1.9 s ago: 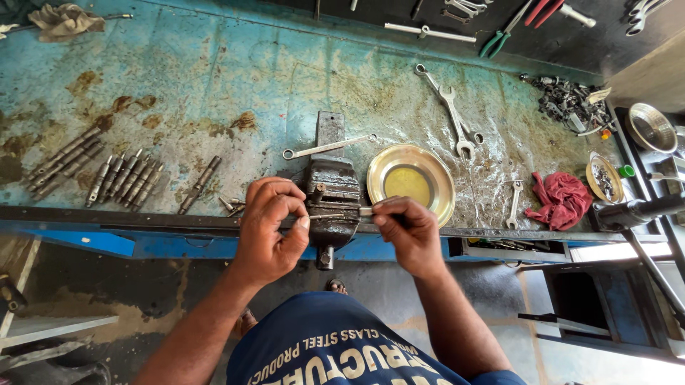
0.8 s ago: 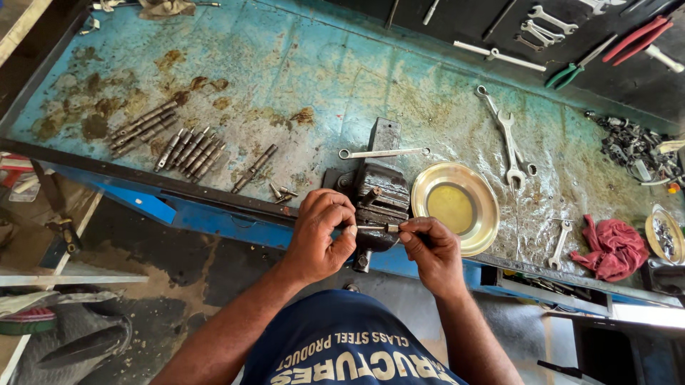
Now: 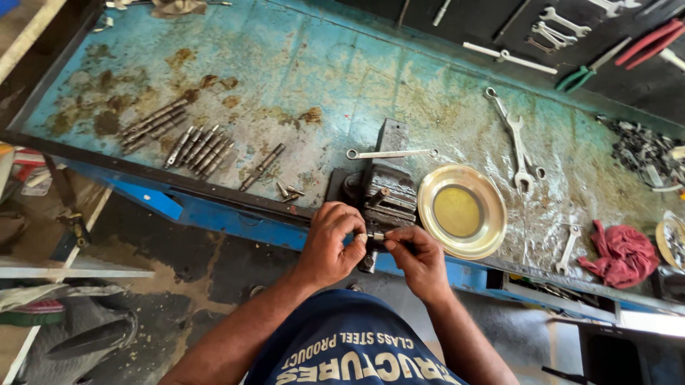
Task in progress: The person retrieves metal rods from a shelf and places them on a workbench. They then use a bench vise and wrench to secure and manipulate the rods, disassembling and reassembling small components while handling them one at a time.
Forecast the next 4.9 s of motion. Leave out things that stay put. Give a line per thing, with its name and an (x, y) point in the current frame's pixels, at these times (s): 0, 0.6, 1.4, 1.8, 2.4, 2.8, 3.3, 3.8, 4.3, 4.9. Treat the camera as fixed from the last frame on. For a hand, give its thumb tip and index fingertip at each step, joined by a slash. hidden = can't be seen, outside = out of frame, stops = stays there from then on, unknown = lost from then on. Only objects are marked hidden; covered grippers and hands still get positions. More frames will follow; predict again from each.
vise handle bar: (367, 263) (367, 263) (367, 263) (367, 263) (367, 263) (367, 263) (367, 263) (373, 263) (409, 268) (356, 263)
small steel injector nozzle: (378, 236) (353, 239) (295, 188) hidden hidden hidden hidden hidden hidden hidden
dark steel cap nut: hidden (360, 254) (418, 226) (387, 190) (384, 187) (380, 192) (388, 187) (387, 182) (388, 184) (403, 191)
left hand: (367, 238)/(362, 233) (352, 239)/(351, 232) (311, 193)/(306, 180) (389, 205)/(385, 182) (391, 203)/(382, 184) (388, 211)/(378, 186) (378, 194)/(377, 180) (385, 195)/(384, 183) (389, 194)/(384, 180) (395, 204)/(397, 194)
right hand: (386, 246)/(387, 240) (358, 260)/(361, 249) (414, 231)/(413, 220) (401, 194)/(392, 184) (382, 194)/(397, 185) (400, 194)/(389, 181) (391, 262)/(398, 260) (353, 255)/(351, 266) (430, 280)/(435, 255) (330, 286)/(338, 246)

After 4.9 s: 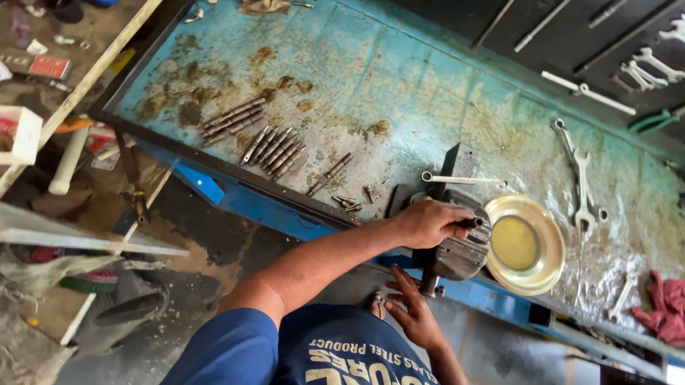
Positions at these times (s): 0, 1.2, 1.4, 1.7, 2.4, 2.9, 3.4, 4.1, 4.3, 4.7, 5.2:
bunch of steel injector rods: (233, 121) (233, 121) (233, 121) (229, 110) (223, 108) (226, 109) (228, 110) (163, 83) (161, 80) (153, 75) (138, 80)
steel injector rod: (330, 174) (318, 162) (252, 124) (236, 123) (235, 123) (237, 124) (238, 127) hidden hidden hidden hidden
steel injector rod: (462, 224) (317, 155) (247, 116) (233, 115) (232, 114) (234, 116) (235, 118) hidden hidden hidden hidden
vise handle bar: (415, 284) (399, 278) (401, 282) (415, 287) stops
dark steel cap nut: (476, 222) (333, 148) (266, 110) (254, 108) hidden hidden hidden hidden hidden hidden hidden
left hand: (466, 234)/(469, 224) (326, 167)/(318, 156) (267, 134)/(256, 122) (242, 129)/(232, 109) (251, 129)/(242, 97) (254, 128)/(221, 91) (249, 135)/(245, 98) (189, 94)/(165, 67) (192, 99)/(183, 72) (185, 88)/(171, 59) (195, 71)/(180, 42)
right hand: (384, 302)/(395, 263) (424, 304)/(425, 288) (402, 296)/(404, 278) (380, 289)/(384, 272) (381, 295)/(386, 274) (389, 297)/(394, 277) (383, 290)/(387, 270) (400, 299)/(405, 283) (391, 299)/(396, 283) (386, 291)/(391, 275) (370, 284)/(375, 266)

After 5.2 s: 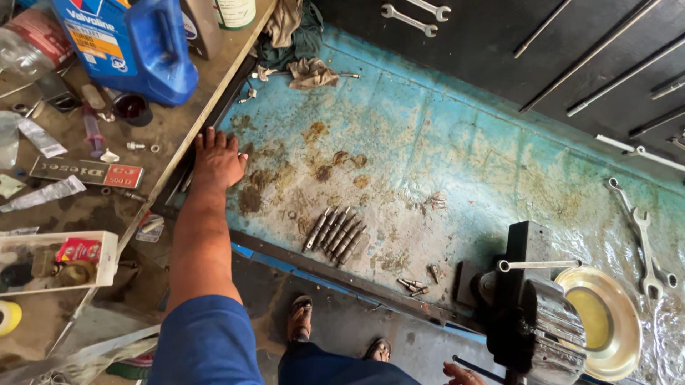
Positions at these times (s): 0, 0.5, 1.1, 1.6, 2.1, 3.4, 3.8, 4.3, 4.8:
long ring wrench: (542, 264) (542, 264) (542, 264) (542, 264) (542, 264) (542, 264) (542, 264) (542, 264) (521, 263)
bunch of steel injector rods: (201, 171) (193, 184) (203, 184) (203, 184) hidden hidden hidden hidden hidden
steel injector rod with nozzle tip: (317, 229) (317, 229) (317, 225) (327, 210) (550, 310) (555, 345) (560, 348) (562, 348) (578, 347)
vise handle bar: (484, 371) (484, 371) (484, 371) outside (447, 382) (444, 378) outside outside (485, 384)
left hand: (252, 152)/(237, 124) (243, 167)/(246, 144) (323, 231)/(318, 206) (331, 209)/(333, 204) (535, 312)/(552, 295) (542, 350)/(567, 339) (546, 351)/(571, 340) (546, 351)/(570, 340) (490, 267)/(485, 245)
right hand: (437, 367)/(439, 346) (439, 378)/(442, 356) (447, 373)/(446, 355) (497, 384)/(493, 366) outside/(460, 377) outside/(441, 373) outside outside (475, 358)/(476, 358)

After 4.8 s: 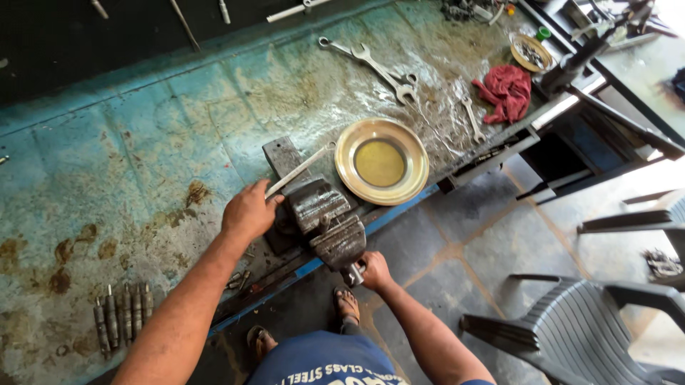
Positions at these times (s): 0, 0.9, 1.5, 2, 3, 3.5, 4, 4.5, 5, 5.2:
long ring wrench: (296, 171) (376, 205) (373, 213) (369, 206) (368, 196) (338, 163) (338, 249) (319, 212) (304, 183) (303, 264)
left hand: (281, 196)/(267, 182) (322, 185)/(332, 186) (313, 195)/(329, 191) (312, 180)/(327, 186) (308, 172)/(319, 171) (312, 189)/(320, 188) (339, 232)/(327, 228) (333, 215)/(324, 211) (330, 217)/(320, 209) (333, 210)/(319, 207)
right hand: (345, 260)/(348, 258) (403, 208)/(386, 189) (403, 220)/(384, 203) (400, 198)/(406, 189) (392, 185)/(396, 177) (325, 128)/(336, 122) (336, 289)/(308, 305) (267, 241)/(258, 228) (276, 165)/(302, 174) (291, 285)/(278, 274)

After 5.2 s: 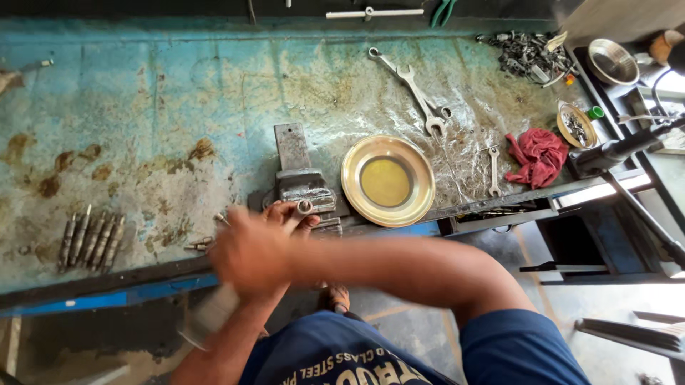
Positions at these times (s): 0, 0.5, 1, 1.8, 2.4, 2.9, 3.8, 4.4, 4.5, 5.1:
long ring wrench: (268, 252) (376, 223) (374, 180) (295, 151) (290, 156) stops
small steel injector nozzle: hidden hidden hidden hidden hidden hidden hidden (315, 209) (318, 204) (327, 224)
dark steel cap nut: hidden hidden hidden hidden hidden hidden (302, 207) (326, 203) (336, 197) hidden
left hand: (318, 211)/(305, 203) (309, 212)/(309, 198) (321, 220)/(305, 197) (326, 208)/(314, 193) (321, 210)/(297, 192) (324, 212)/(302, 183) (326, 213)/(300, 182) (319, 214)/(312, 199) (318, 216)/(313, 201) (314, 231)/(310, 226)
right hand: (250, 269)/(241, 253) (393, 226)/(378, 221) (387, 174)/(375, 171) (301, 137)/(298, 157) (292, 218)/(296, 204) (314, 212)/(312, 206) (306, 220)/(297, 199) (317, 205)/(317, 198) (325, 199)/(324, 196) (344, 225)/(343, 217)

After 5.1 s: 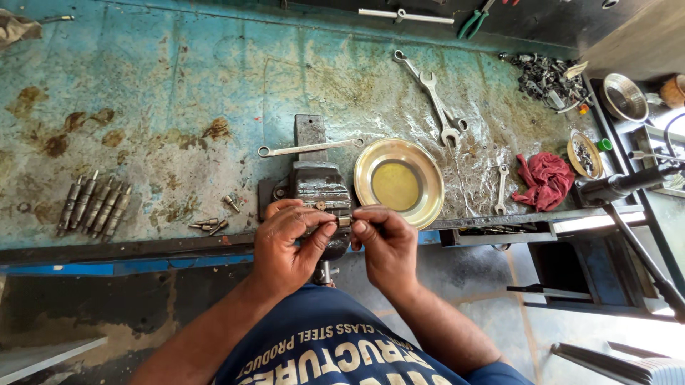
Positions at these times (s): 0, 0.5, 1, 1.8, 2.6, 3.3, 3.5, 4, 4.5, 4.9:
small steel injector nozzle: (344, 221) (343, 239) (379, 233) (344, 229) (325, 198) (326, 214) (324, 215) (323, 226) (211, 217) (213, 213)
thin nozzle needle: hidden (331, 238) (332, 230) (331, 222) hidden hidden hidden hidden hidden hidden
dark steel cap nut: hidden hidden (411, 245) hidden hidden hidden hidden hidden (327, 254) (315, 253)
left hand: (333, 227)/(328, 221) (327, 240)/(325, 240) (307, 231)/(305, 232) (331, 236)/(330, 220) (319, 210)/(318, 180) (321, 225)/(322, 194) (318, 228)/(322, 199) (308, 226)/(313, 217) (199, 199)/(210, 183) (211, 207)/(210, 188)
right hand: (359, 224)/(358, 216) (354, 248)/(365, 241) (388, 248)/(402, 235) (345, 239)/(354, 238) (330, 216)/(328, 222) (325, 237)/(333, 237) (321, 237)/(332, 236) (326, 234)/(338, 230) (317, 260)/(315, 249) (312, 265)/(308, 250)

